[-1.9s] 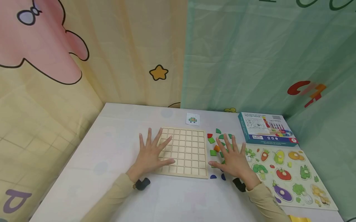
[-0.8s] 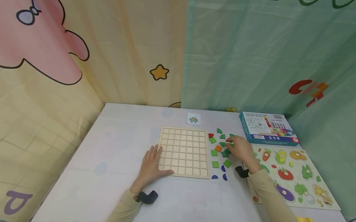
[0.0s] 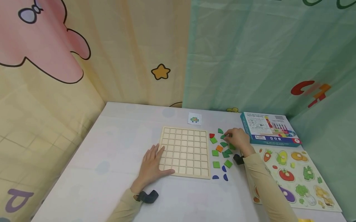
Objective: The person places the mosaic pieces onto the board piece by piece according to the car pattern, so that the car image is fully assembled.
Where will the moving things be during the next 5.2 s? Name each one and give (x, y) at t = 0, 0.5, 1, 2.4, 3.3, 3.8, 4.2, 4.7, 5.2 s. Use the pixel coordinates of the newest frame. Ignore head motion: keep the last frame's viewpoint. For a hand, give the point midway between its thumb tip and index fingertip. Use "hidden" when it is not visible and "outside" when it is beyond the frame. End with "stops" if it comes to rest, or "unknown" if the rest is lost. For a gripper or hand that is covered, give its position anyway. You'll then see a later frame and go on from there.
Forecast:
dark green quarter-circle tile: (223, 136) (223, 136) (214, 135) (177, 142) stops
right hand: (224, 137) (225, 138) (213, 137) (177, 141) (177, 142) (179, 143) (193, 140) (215, 140) (214, 142)

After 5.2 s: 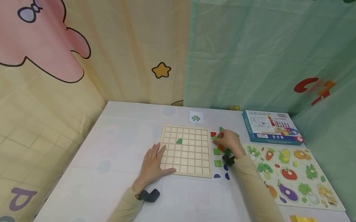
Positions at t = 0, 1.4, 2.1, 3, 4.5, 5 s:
light green square tile: (215, 139) (215, 140) (192, 140) (185, 141) stops
right hand: (215, 140) (216, 141) (192, 140) (185, 141) (202, 134) (221, 129)

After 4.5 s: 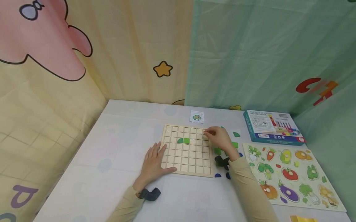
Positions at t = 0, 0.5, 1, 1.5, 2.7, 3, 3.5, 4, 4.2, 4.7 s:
dark green quarter-circle tile: (222, 128) (222, 128) (222, 128) (225, 129) (199, 139) (193, 141) stops
right hand: (203, 134) (222, 129) (221, 129) (223, 131) (198, 139) (192, 140) (191, 141) (192, 142) (192, 142) (203, 142)

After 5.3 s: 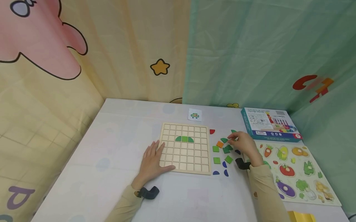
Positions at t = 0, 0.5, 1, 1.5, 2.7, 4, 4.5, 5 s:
dark green quarter-circle tile: (224, 140) (223, 140) (223, 139) (217, 137) (171, 144) stops
right hand: (228, 141) (225, 141) (224, 141) (216, 138) (171, 144) (174, 143) (199, 141) (216, 146)

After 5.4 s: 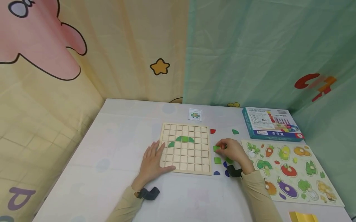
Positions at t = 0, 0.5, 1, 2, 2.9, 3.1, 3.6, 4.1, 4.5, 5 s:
light green square tile: (216, 149) (217, 150) (207, 146) (179, 144) stops
right hand: (215, 150) (216, 151) (206, 146) (178, 145) (178, 143) (178, 144) (178, 145) (192, 146) (218, 143) (222, 146)

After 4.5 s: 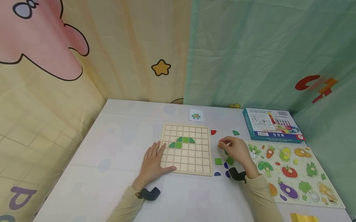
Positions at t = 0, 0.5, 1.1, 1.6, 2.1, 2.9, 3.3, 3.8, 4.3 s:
orange square tile: (221, 145) (221, 145) (221, 146) (220, 148) (211, 145) (188, 145) stops
right hand: (218, 144) (223, 147) (222, 148) (219, 151) (209, 148) (187, 146) stops

